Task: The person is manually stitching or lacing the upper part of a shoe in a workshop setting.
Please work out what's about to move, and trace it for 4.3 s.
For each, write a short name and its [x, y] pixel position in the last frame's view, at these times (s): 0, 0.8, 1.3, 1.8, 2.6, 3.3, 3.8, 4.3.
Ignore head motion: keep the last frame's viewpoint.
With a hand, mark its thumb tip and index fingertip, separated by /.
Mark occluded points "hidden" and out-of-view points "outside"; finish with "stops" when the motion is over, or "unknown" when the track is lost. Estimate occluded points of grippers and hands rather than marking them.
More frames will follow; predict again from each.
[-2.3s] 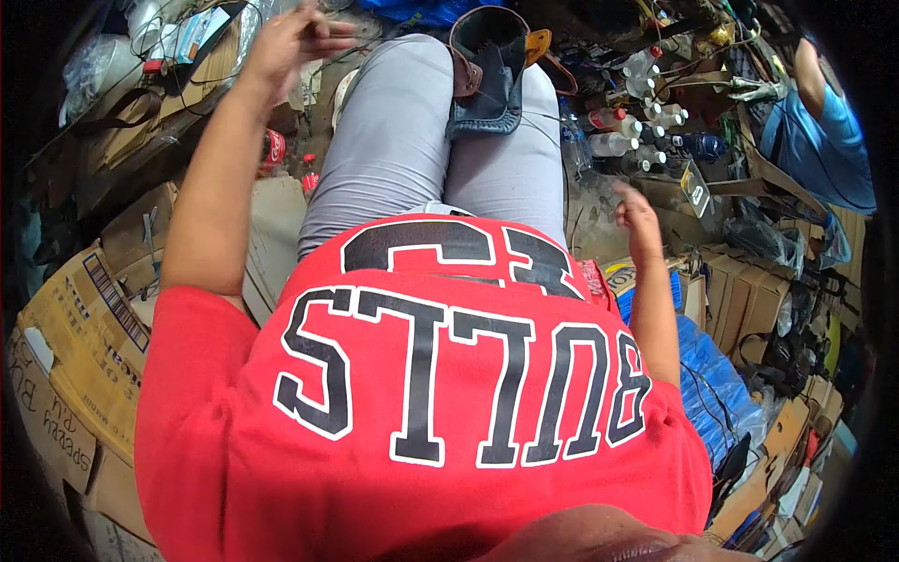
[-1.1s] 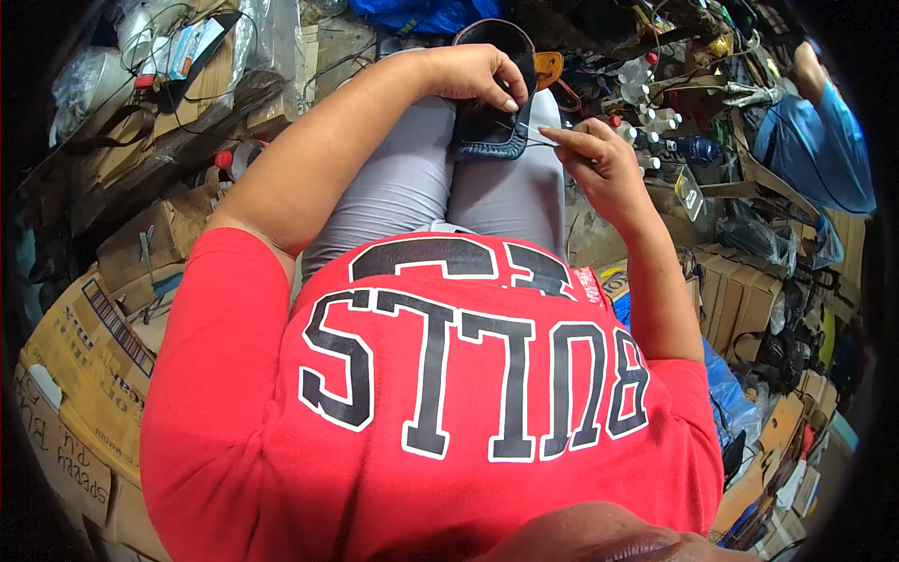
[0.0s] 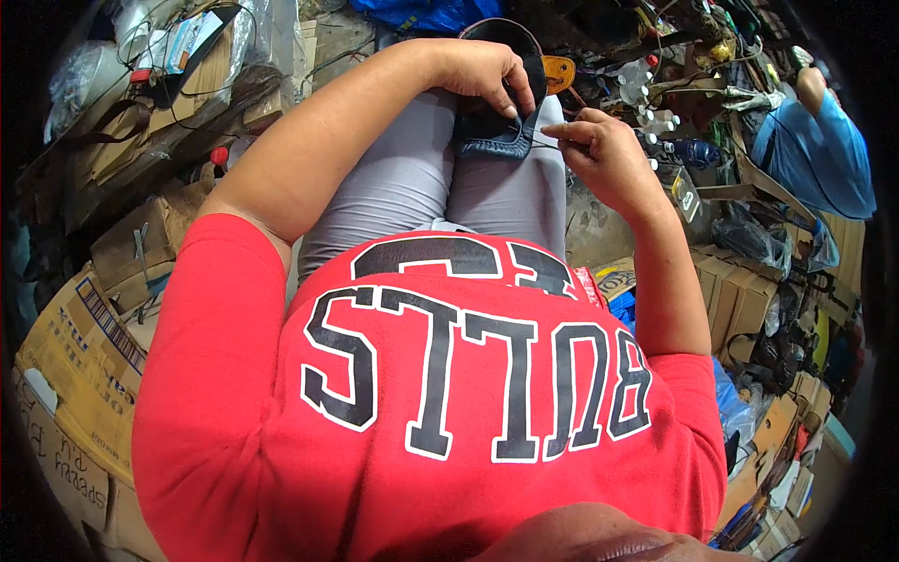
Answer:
dark leather shoe upper: [499, 110] [501, 93] [501, 93] [501, 93] [501, 93] [504, 88] stops
stitching awl: [538, 132] [524, 129] [519, 130] [519, 127] [515, 124] [520, 120] [527, 119] hidden
black thread: [544, 146] [482, 113] [493, 119] [506, 120] [504, 123] [510, 112] [510, 126] [512, 133]
left hand: [508, 121]/[525, 114] [454, 76]/[482, 76] [445, 124]/[479, 115] [466, 118]/[487, 117] [479, 113]/[497, 110] [493, 114]/[486, 107] [482, 122]/[488, 113] [501, 131]/[497, 118]
right hand: [569, 148]/[550, 131] [540, 150]/[532, 130] [540, 162]/[528, 137] [553, 141]/[528, 127] [551, 140]/[522, 126] [548, 139]/[529, 121] [541, 140]/[529, 116] [523, 132]/[523, 125]

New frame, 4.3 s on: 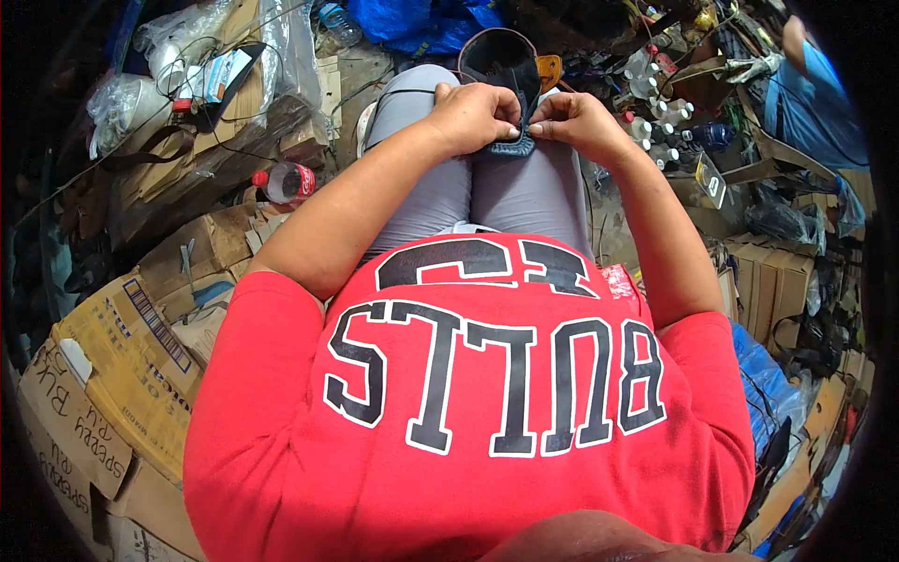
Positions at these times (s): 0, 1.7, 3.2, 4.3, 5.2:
dark leather shoe upper: [506, 87] [502, 99] [503, 99] [499, 95] [500, 112]
stitching awl: hidden hidden [532, 129] [618, 167] [578, 154]
black thread: [523, 132] [535, 106] [530, 131] [550, 135] [550, 144]
left hand: [513, 132]/[508, 122] [464, 74]/[469, 78] [512, 129]/[525, 121] [435, 34]/[438, 74] [538, 97]/[517, 75]
right hand: [533, 131]/[533, 125] [613, 67]/[595, 67] [550, 141]/[539, 127] [637, 168]/[626, 159] [537, 120]/[540, 112]

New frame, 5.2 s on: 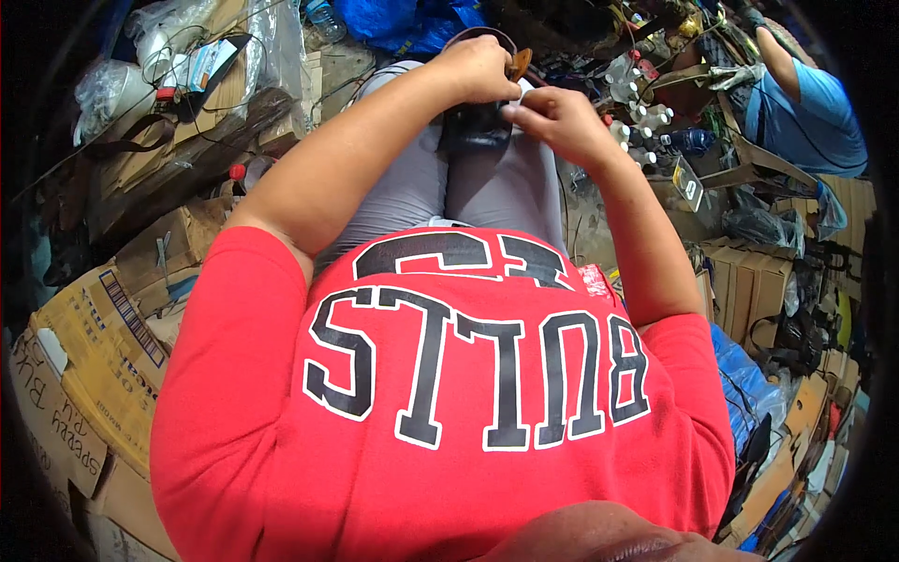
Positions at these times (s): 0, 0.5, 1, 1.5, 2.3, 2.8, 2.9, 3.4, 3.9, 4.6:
dark leather shoe upper: [480, 110] [490, 106] [490, 110] [488, 110] [485, 103] [486, 94] stops
stitching awl: [556, 152] [526, 142] [526, 133] [520, 129] [514, 126] [510, 127] [512, 128] [515, 128] [512, 128] hidden
black thread: [529, 141] [528, 146] [528, 146] [528, 146] [512, 130] [479, 117] [489, 113] [501, 123] [503, 126] [502, 136]
left hand: [519, 95]/[499, 73] [527, 113]/[524, 97] [507, 115]/[514, 101] [506, 120]/[516, 116] [498, 107]/[521, 101] [456, 119]/[464, 114] [463, 113]/[470, 107] [473, 118]/[488, 113] [482, 121]/[494, 114] [487, 131]/[483, 123]
right hand: [516, 117]/[520, 109] [534, 154]/[556, 168] [545, 148]/[536, 136] [538, 139]/[529, 128] [524, 135]/[525, 126] [535, 156]/[519, 134] [542, 153]/[522, 132] [548, 142]/[521, 127] [538, 149]/[518, 128] [513, 138]/[516, 138]

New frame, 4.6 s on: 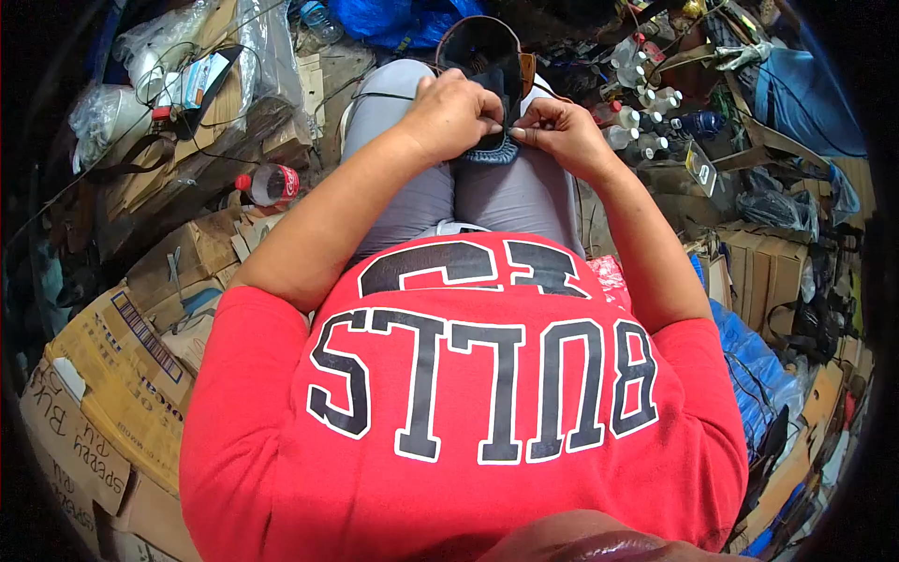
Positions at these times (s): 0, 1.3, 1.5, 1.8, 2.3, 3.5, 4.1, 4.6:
black thread: [507, 132] [526, 114] [516, 117] [528, 122] [518, 141] [524, 134] [531, 133] [537, 133]
left hand: [492, 127]/[486, 119] [497, 115]/[488, 113] [486, 121]/[487, 117] [393, 117]/[405, 115] [433, 153]/[435, 145] [497, 126]/[508, 115] [496, 118]/[510, 91] [368, 58]/[369, 92]
right hand: [518, 133]/[522, 132] [550, 119]/[546, 106] [543, 127]/[536, 122] [594, 133]/[590, 128] [550, 147]/[554, 146] [536, 135]/[526, 123] [525, 131]/[517, 123] [636, 158]/[620, 150]

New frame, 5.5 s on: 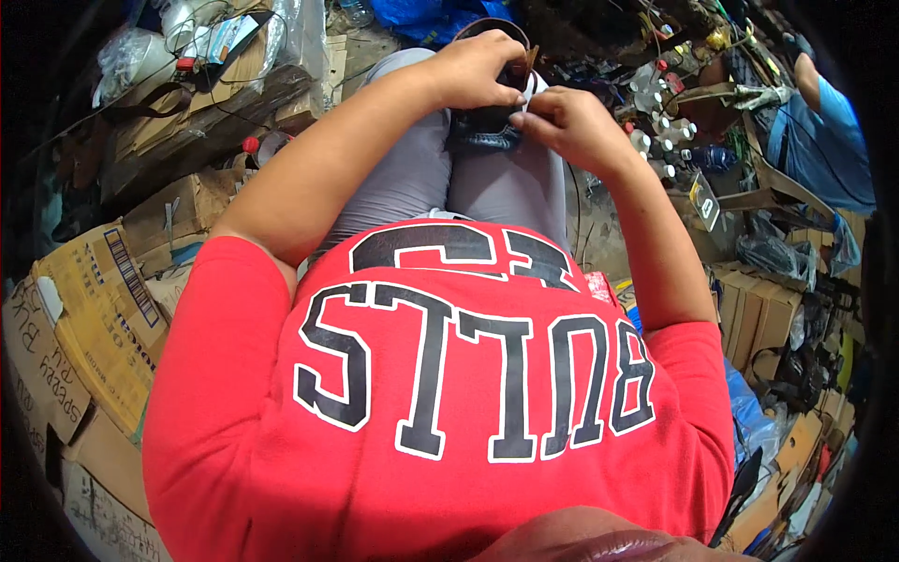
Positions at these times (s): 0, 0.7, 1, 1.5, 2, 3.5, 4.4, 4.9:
dark leather shoe upper: [486, 101] [459, 105] [474, 113] [501, 131] [501, 125] [504, 117] stops
stitching awl: hidden [514, 128] [485, 150] [531, 171] [538, 159] [524, 149] [530, 147] [532, 144]
black thread: [534, 87] [527, 95] [527, 95] [527, 95] [538, 169] [495, 144] [513, 143] [517, 144]
left hand: [517, 91]/[517, 66] [498, 114]/[492, 99] [509, 128]/[509, 114] [527, 145]/[532, 137] [519, 139]/[531, 136] [467, 135]/[478, 134] [488, 137]/[500, 135] [490, 148]/[499, 136]
right hand: [522, 123]/[532, 119] [527, 152]/[544, 157] [503, 162]/[503, 156] [544, 187]/[540, 174] [558, 173]/[550, 161] [551, 176]/[535, 153] [557, 162]/[536, 149] [543, 167]/[535, 145]

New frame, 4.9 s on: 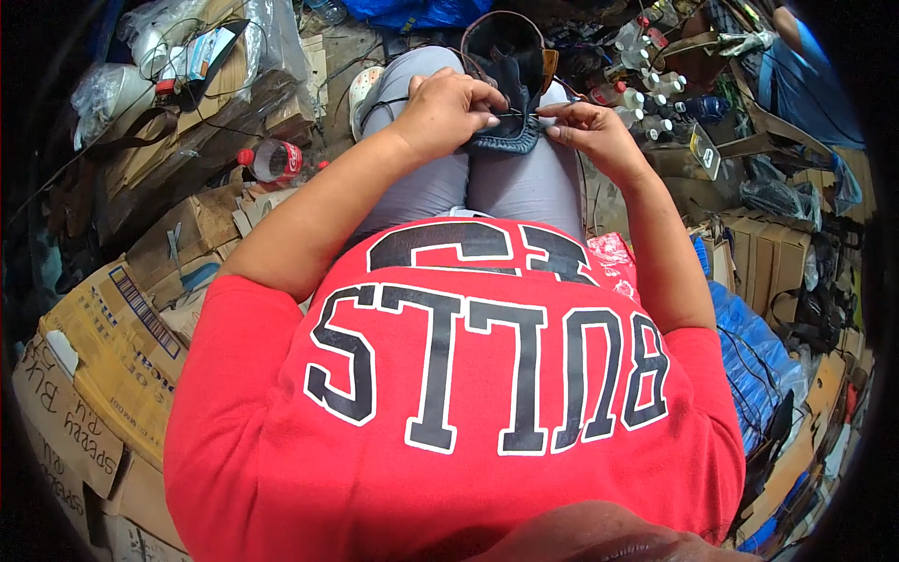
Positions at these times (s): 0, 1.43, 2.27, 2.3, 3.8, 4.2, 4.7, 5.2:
stitching awl: [535, 114] hidden hidden hidden [603, 130] [539, 121] [532, 124] [551, 131]
black thread: [521, 115] [551, 139] [544, 115] [540, 116] [551, 134] [546, 94] [544, 107] [548, 108]
left hand: [495, 122]/[502, 109] [510, 111]/[512, 107] [507, 113]/[505, 107] [508, 112]/[507, 105] [480, 93]/[491, 58] [520, 115]/[520, 97] [505, 122]/[521, 114] [496, 109]/[498, 70]
right hand: [550, 135]/[538, 114] [577, 149]/[580, 141] [579, 124]/[582, 114] [567, 126]/[569, 118] [585, 135]/[578, 126] [552, 124]/[544, 114] [560, 135]/[541, 127] [570, 125]/[560, 126]

